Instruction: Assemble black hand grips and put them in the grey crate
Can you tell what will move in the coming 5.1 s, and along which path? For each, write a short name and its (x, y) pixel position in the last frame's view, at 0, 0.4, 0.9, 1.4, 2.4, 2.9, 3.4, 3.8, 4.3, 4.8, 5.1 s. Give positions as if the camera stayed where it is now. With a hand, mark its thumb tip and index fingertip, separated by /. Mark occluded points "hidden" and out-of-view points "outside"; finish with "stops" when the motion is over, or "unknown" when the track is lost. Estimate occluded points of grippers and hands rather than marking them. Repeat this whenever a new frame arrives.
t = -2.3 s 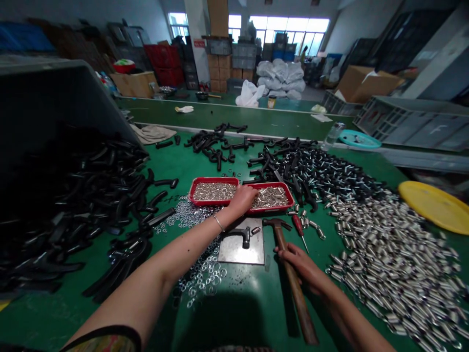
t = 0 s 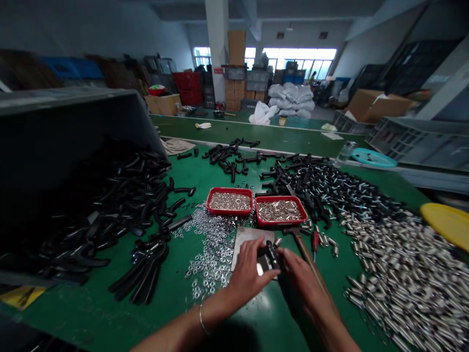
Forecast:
black grip handle with adjuster and spring: (270, 254) (267, 258) (273, 259) (271, 270) (267, 285) (251, 262) (248, 257) stops
curved black grip handle: hidden hidden (236, 162) (244, 204) (268, 268) (258, 245) (246, 236) (246, 236) (246, 236) (246, 236) (244, 230)
left hand: (274, 270)/(262, 237) (242, 209)/(245, 201) (242, 174)/(237, 168) (241, 197)/(241, 203) (267, 270)/(263, 259) (262, 256)/(257, 242) (266, 210)/(265, 213) (265, 204)/(266, 204) (251, 239)/(250, 241) stops
right hand: (284, 250)/(276, 249) (283, 248)/(278, 249) (290, 240)/(285, 237) (278, 243)/(278, 249) (272, 269)/(270, 273) unknown

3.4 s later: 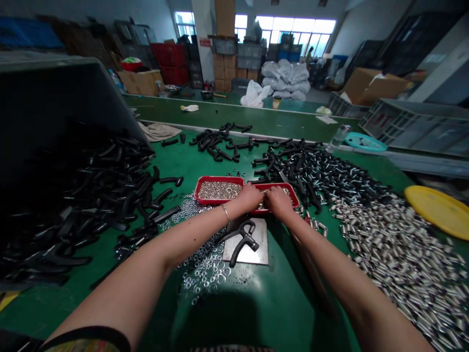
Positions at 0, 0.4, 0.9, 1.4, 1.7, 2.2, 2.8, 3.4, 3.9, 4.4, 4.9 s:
wooden-handled claw hammer: (302, 248) (302, 248) (302, 248) (302, 248) (302, 248) (302, 248) (289, 246) (300, 280) stops
red-handled screwdriver: (308, 222) (308, 222) (308, 222) (308, 222) (308, 222) (308, 222) (308, 222) (306, 226) (273, 217) (264, 221) (248, 224)
black grip handle with adjuster and spring: (240, 245) (240, 245) (240, 245) (240, 245) (240, 246) (241, 248) (249, 241) (243, 248) (242, 248) (242, 250) (241, 255)
curved black grip handle: (234, 233) (234, 233) (234, 233) (234, 233) (231, 224) (235, 219) (238, 226) (255, 250) (253, 244) (255, 245) (255, 255)
left hand: (259, 199)/(258, 202) (257, 193)/(258, 192) (243, 229)/(242, 231) (243, 228)/(241, 231) (243, 229)/(241, 231) (246, 237)/(244, 234) (245, 250)/(248, 233) (239, 239)/(240, 227) (247, 242)/(245, 231) (247, 242)/(244, 232) (246, 245)/(244, 232)
right hand: (266, 197)/(265, 199) (272, 193)/(272, 195) (266, 238)/(263, 237) (266, 236)/(267, 236) (257, 220)/(259, 223) (261, 224)/(258, 223) (279, 240)/(277, 235) (307, 233)/(310, 233) (271, 218)/(272, 218) (258, 222)/(261, 223) (245, 229)/(247, 227)

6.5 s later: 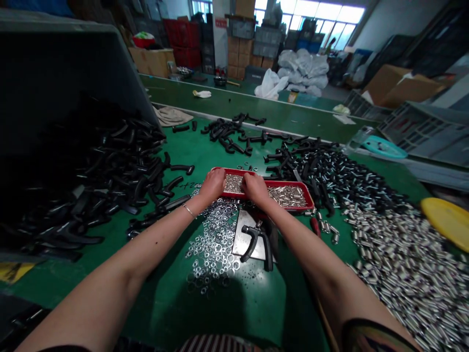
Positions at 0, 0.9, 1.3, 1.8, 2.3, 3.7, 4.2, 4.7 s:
wooden-handled claw hammer: (311, 286) (311, 286) (311, 286) (311, 286) (311, 286) (306, 260) (308, 267) (305, 279)
black grip handle with adjuster and spring: (253, 241) (251, 247) (252, 252) (255, 238) stops
left hand: (223, 178)/(225, 177) (262, 233)/(258, 232) (263, 242)/(268, 240) (266, 254)/(266, 257) (241, 234)/(240, 232) (231, 227)/(230, 225) (247, 221)/(249, 220) (261, 216)/(261, 217)
right hand: (244, 182)/(244, 182) (276, 231)/(276, 229) (280, 259)/(277, 260) (270, 253)/(267, 260) (264, 232)/(263, 234) (293, 254)/(293, 261) (296, 250)/(293, 263) (302, 259)/(294, 265)

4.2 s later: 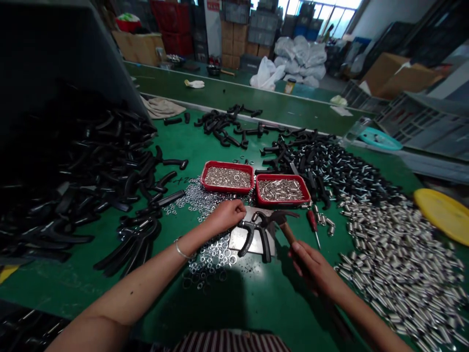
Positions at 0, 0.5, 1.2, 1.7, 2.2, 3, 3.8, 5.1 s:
wooden-handled claw hammer: (304, 260) (299, 272) (297, 271) (293, 237) (296, 239) (311, 259) stops
black grip handle with adjuster and spring: (249, 236) (249, 236) (249, 236) (249, 241) (250, 235) (255, 237) (257, 237) (130, 247)
curved black grip handle: (264, 238) (264, 238) (264, 238) (266, 238) (264, 239) (239, 220) (243, 223) (110, 244)
left hand: (244, 215)/(245, 214) (258, 210)/(258, 211) (258, 213)/(258, 217) (258, 239)/(263, 234) (256, 244)/(248, 239) (256, 243)/(262, 241) (260, 243)/(264, 247) (112, 243)/(104, 230)
right hand: (293, 243)/(290, 256) (298, 252)/(290, 258) (296, 251)/(290, 259) (285, 229)/(288, 237) (285, 235)/(288, 242) (286, 246)/(282, 245) (294, 244)/(279, 250) (238, 295)/(230, 287)

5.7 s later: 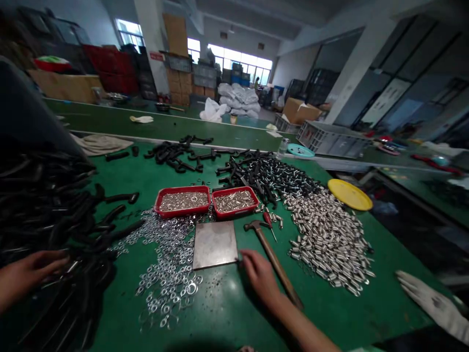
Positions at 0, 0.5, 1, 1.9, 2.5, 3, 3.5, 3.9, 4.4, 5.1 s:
black grip handle with slotted head: (122, 198) (122, 198) (122, 198) (122, 198) (122, 198) (122, 198) (122, 198) (124, 190) (128, 181) (211, 248)
silver coil spring: hidden hidden (287, 224) (239, 242) (236, 244) (226, 250) (223, 249) (225, 242) (232, 244) (235, 250)
small metal nut: hidden hidden (157, 238) (230, 242) (232, 245) (223, 251) (219, 252) (218, 247) (224, 249) (225, 253)
right hand: (246, 259)/(239, 254) (284, 211)/(287, 215) (282, 216)/(282, 222) (238, 234)/(240, 237) (236, 238)/(239, 244) (229, 243)/(229, 248) (226, 244)/(225, 248) (223, 245)/(223, 243) (231, 245)/(232, 243) (230, 251)/(233, 247)

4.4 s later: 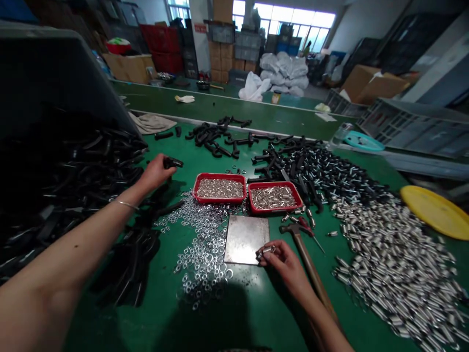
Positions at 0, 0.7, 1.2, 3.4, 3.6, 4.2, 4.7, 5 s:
black grip handle with slotted head: (170, 162) (243, 249) (246, 292) (248, 243) (252, 250) (248, 268) (249, 268) (246, 260)
silver coil spring: (268, 250) (273, 262) (254, 275) (239, 218) (241, 222) (239, 239) (249, 248) (244, 246)
adjustment screw with black knob: hidden hidden hidden hidden (294, 226) (272, 260) (263, 270) (259, 262)
left hand: (174, 170)/(174, 164) (247, 257)/(246, 239) (261, 305)/(264, 274) (249, 220)/(247, 226) (253, 223)/(250, 228) (249, 242)/(252, 244) (260, 253)/(257, 256) (253, 249)/(250, 252)
right hand: (267, 252)/(268, 249) (268, 262)/(271, 257) (255, 262)/(252, 260) unknown

